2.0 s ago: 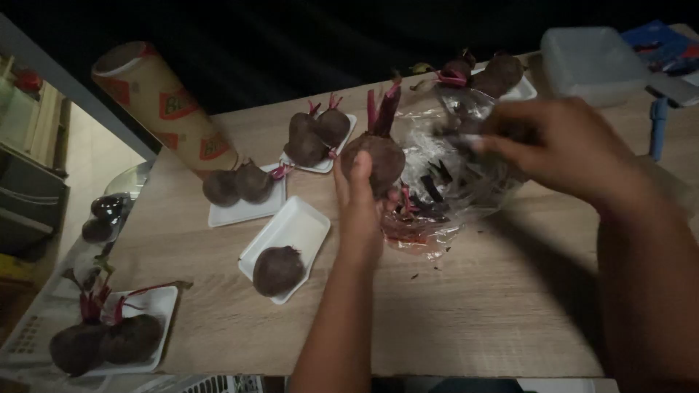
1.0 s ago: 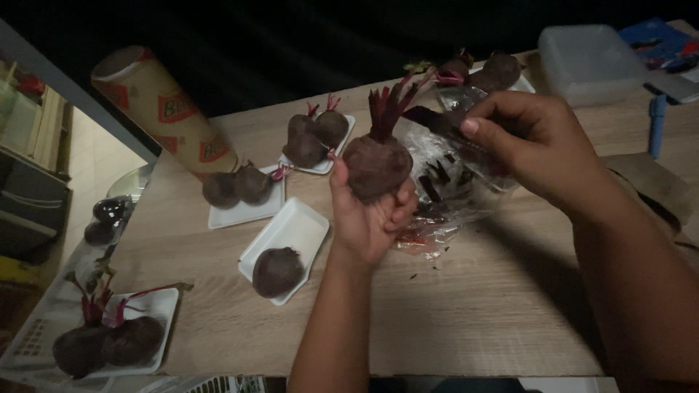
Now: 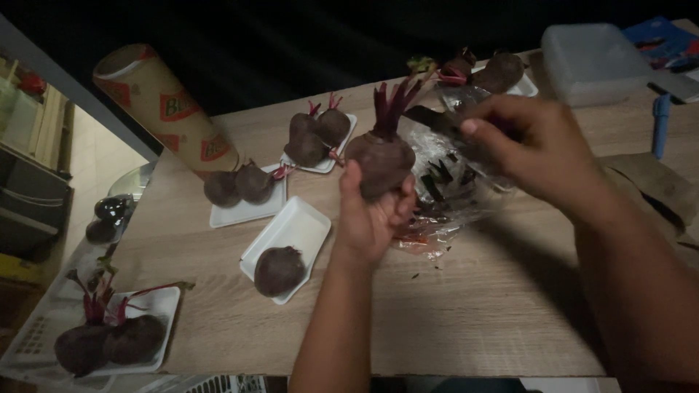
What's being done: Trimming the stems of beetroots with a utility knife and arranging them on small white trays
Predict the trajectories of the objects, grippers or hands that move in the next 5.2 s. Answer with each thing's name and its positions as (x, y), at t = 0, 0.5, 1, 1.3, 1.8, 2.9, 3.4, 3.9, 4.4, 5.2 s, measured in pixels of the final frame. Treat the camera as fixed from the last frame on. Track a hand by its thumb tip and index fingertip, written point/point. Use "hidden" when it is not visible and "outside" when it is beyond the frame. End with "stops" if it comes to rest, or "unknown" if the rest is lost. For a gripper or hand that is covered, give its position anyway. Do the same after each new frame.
large beetroot with red stems: (381, 163) (387, 160) (388, 161) (386, 162) (384, 160) (391, 165) (390, 170) (380, 162) (399, 161) (408, 161)
green utility knife: (470, 133) (477, 127) (476, 125) (471, 127) (477, 117) (518, 140) (484, 169) (489, 168) (490, 160) (497, 160)
left hand: (351, 161)/(402, 157) (408, 177)/(373, 139) (415, 179)/(370, 140) (418, 177)/(366, 140) (418, 178)/(362, 138) (388, 173)/(410, 170) (362, 165)/(398, 155) (346, 156)/(388, 148) (391, 164)/(395, 148) (411, 176)/(391, 143)
right hand: (465, 126)/(461, 128) (475, 117)/(474, 120) (477, 112)/(474, 122) (471, 123)/(471, 127) (479, 121)/(481, 117) (519, 143)/(524, 138) (477, 173)/(492, 158) (479, 172)/(492, 157) (492, 166)/(492, 157) (502, 155)/(500, 148)

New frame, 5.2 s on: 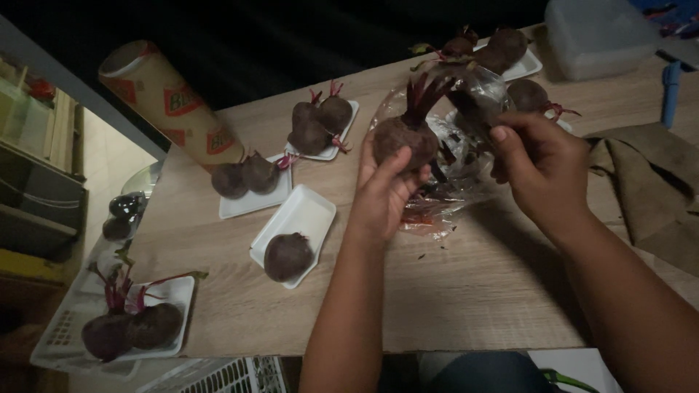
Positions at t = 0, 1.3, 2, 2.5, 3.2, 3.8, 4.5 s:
large beetroot with red stems: (405, 142) (408, 145) (403, 144) (407, 143) (394, 146) (386, 147) (386, 147)
green utility knife: (494, 135) (496, 133) (493, 139) (495, 145) (487, 142) (482, 144) (486, 165)
left hand: (408, 155)/(388, 125) (418, 161)/(388, 122) (388, 147)/(409, 140) (426, 164)/(384, 117) (431, 158)/(366, 127) (422, 152)/(363, 154) (418, 153)/(363, 154)
right hand: (499, 130)/(497, 124) (500, 127)/(498, 127) (493, 141)/(492, 133) (492, 143)/(492, 134) (483, 140)/(497, 122) (478, 154)/(484, 132) (477, 161)/(479, 140)

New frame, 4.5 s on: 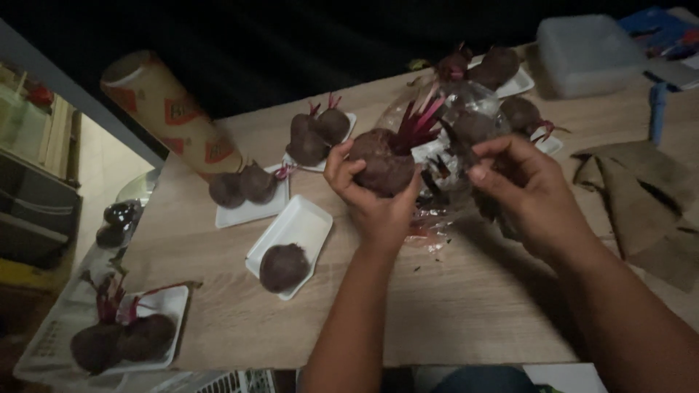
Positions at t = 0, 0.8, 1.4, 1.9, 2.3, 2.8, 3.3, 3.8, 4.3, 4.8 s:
large beetroot with red stems: (383, 162) (408, 168) (407, 169) (411, 172) (410, 171) (385, 166) (379, 165) (387, 165) (393, 166) (406, 172)
green utility knife: (481, 180) (495, 202) (500, 206) (498, 203) (492, 202) (493, 212) (484, 213) (487, 211) (498, 200) (499, 197)
left hand: (415, 167)/(361, 167) (439, 183)/(380, 156) (440, 185)/(379, 154) (450, 188)/(382, 157) (449, 186)/(384, 154) (407, 175)/(362, 152) (379, 171)/(361, 148) (420, 177)/(359, 147) (429, 182)/(367, 150) (428, 192)/(385, 150)
right hand: (472, 176)/(475, 156) (479, 170)/(461, 134) (485, 172)/(464, 134) (486, 165)/(471, 130) (476, 164)/(472, 124) (472, 164)/(462, 142) (463, 182)/(449, 152) (464, 184)/(471, 150) (488, 167)/(471, 129) (503, 163)/(470, 116)

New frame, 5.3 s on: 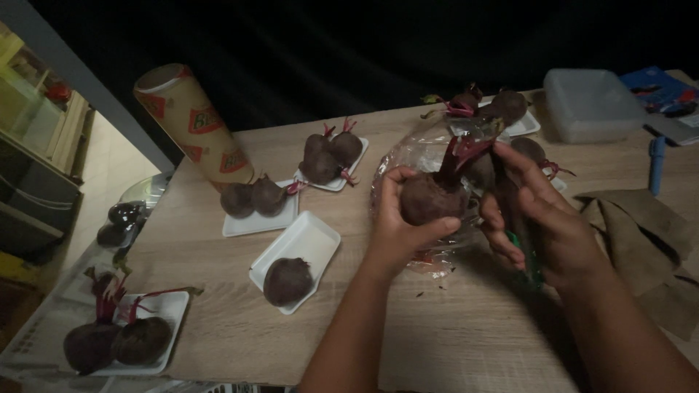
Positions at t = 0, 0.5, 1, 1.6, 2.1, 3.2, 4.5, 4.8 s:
green utility knife: (517, 227) (515, 232) (517, 234) (520, 235) (522, 238) (529, 238) (522, 245) (516, 243)
right hand: (522, 194)/(494, 147) (514, 194)/(481, 152) (519, 193)/(480, 156) (520, 185)/(479, 159) (518, 189)/(482, 157) (515, 188)/(501, 178) (506, 185)/(488, 179) (500, 184)/(482, 169)

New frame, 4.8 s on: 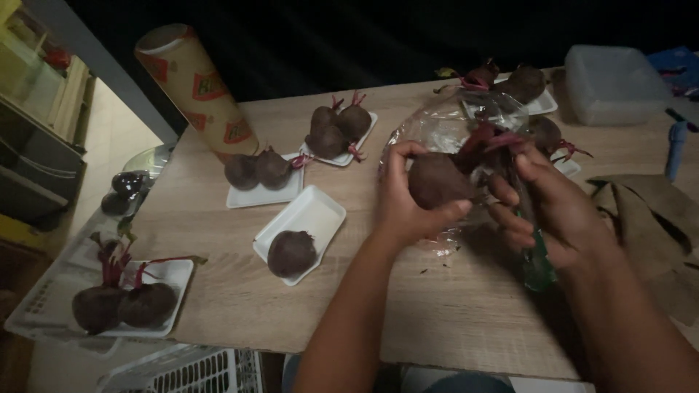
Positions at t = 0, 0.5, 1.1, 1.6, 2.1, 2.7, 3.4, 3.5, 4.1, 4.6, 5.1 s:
large beetroot with red stems: (440, 181) (407, 175) (364, 137) (308, 199) (282, 211) (328, 212) (314, 223) (314, 223) (313, 220) (303, 220) (297, 226)
green utility knife: (529, 224) (513, 221) (527, 211) (502, 187) (511, 186) (507, 182) (408, 236) (378, 228) (296, 211) (297, 186) (302, 191)
round beetroot with short-cut stems: (292, 253) (292, 253) (292, 253) (292, 253) (292, 253) (292, 253) (289, 249) (285, 253) (267, 263) (249, 268) (236, 274)
small white foam tray: (300, 233) (300, 233) (300, 233) (300, 233) (300, 233) (300, 233) (300, 233) (300, 233) (286, 247) (279, 248) (279, 255)
left hand: (461, 203)/(424, 154) (379, 175)/(427, 156) (351, 144)/(327, 119) (318, 228)/(310, 180) (295, 234)/(291, 198) (332, 237)/(335, 187) (310, 274)/(276, 216) (305, 276)/(280, 233) (294, 276)/(264, 238) (290, 270)/(257, 240) (291, 264)/(255, 239)
right hand: (517, 162)/(499, 146) (499, 169)/(475, 142) (504, 189)/(505, 158) (492, 201)/(497, 159) (495, 202)/(508, 160) (487, 199)/(501, 157) (410, 254)/(396, 215) (383, 246)/(366, 214) (319, 237)/(310, 206) (280, 217)/(328, 199) (283, 211)/(327, 193)

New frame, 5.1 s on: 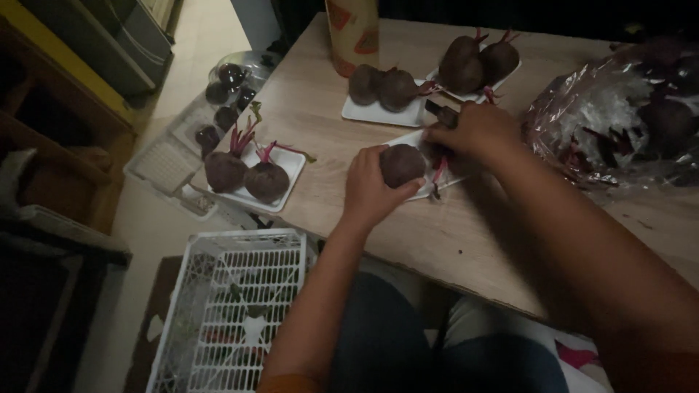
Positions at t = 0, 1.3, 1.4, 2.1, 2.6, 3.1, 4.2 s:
large beetroot with red stems: (442, 145) (468, 89) stops
green utility knife: (444, 116) (465, 240) (465, 232) (494, 218) (466, 227) (462, 230) (455, 213)
round beetroot with short-cut stems: (402, 166) (474, 122) stops
small white foam tray: (424, 167) (446, 143) (450, 135) (478, 102) stops
white tray with two long-stemmed beetroots: (255, 176) (255, 176) (255, 176) (255, 176) (255, 176) (254, 174) (298, 94)
left hand: (417, 183)/(385, 149) (411, 158)/(405, 154) (417, 153)/(411, 148) (469, 127)/(458, 123) (221, 193)/(206, 187) (254, 192)/(249, 210) (252, 145)/(248, 131)
right hand: (422, 130)/(464, 126) (465, 229)/(446, 203) (469, 231)/(451, 202) (488, 214)/(488, 183) (471, 241)/(446, 205) (460, 238)/(448, 205) (443, 219)/(472, 181)

